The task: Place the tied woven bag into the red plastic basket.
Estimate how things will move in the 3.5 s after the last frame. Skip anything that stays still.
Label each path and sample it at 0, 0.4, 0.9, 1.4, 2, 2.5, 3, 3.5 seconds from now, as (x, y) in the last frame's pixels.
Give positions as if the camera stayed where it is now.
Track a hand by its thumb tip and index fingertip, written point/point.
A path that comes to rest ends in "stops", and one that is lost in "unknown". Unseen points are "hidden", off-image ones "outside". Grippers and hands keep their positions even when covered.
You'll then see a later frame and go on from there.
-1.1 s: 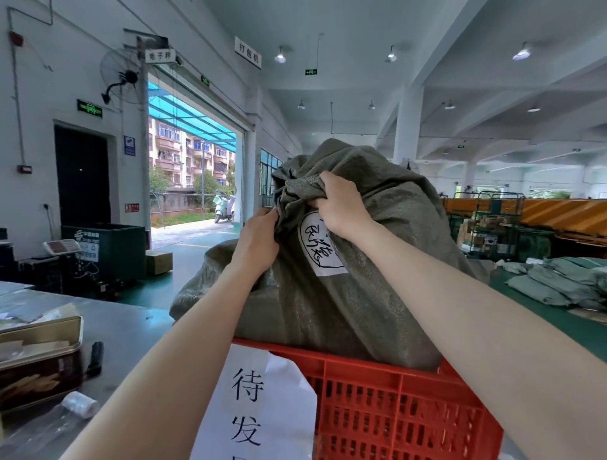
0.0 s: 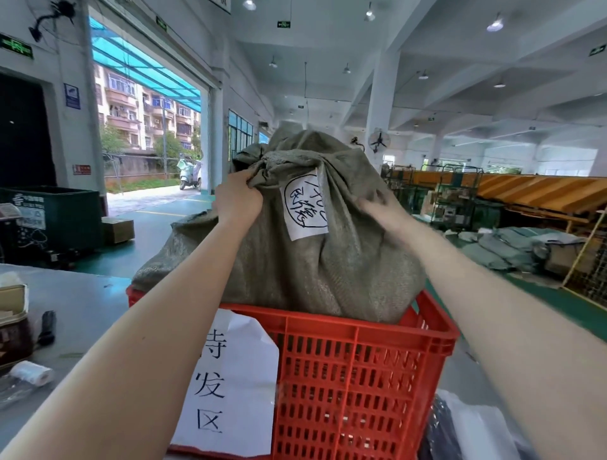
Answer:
tied gray-green woven bag: (294, 232) (294, 236) (301, 248) (300, 244) (300, 247) (300, 246) (293, 227) (293, 261)
left hand: (246, 191)/(256, 170) (359, 220)/(346, 186) (332, 248)/(323, 219) (364, 228)/(370, 211) (278, 262)/(225, 256) (238, 246)/(233, 253) (239, 173)/(247, 179) (272, 232)/(277, 237)
right hand: (340, 190)/(368, 188) (354, 208)/(367, 206) (371, 255)/(396, 267) (361, 254)/(381, 267) (362, 264)/(387, 270) (354, 263)/(385, 273) (373, 256)/(386, 266) (366, 253)/(374, 272)

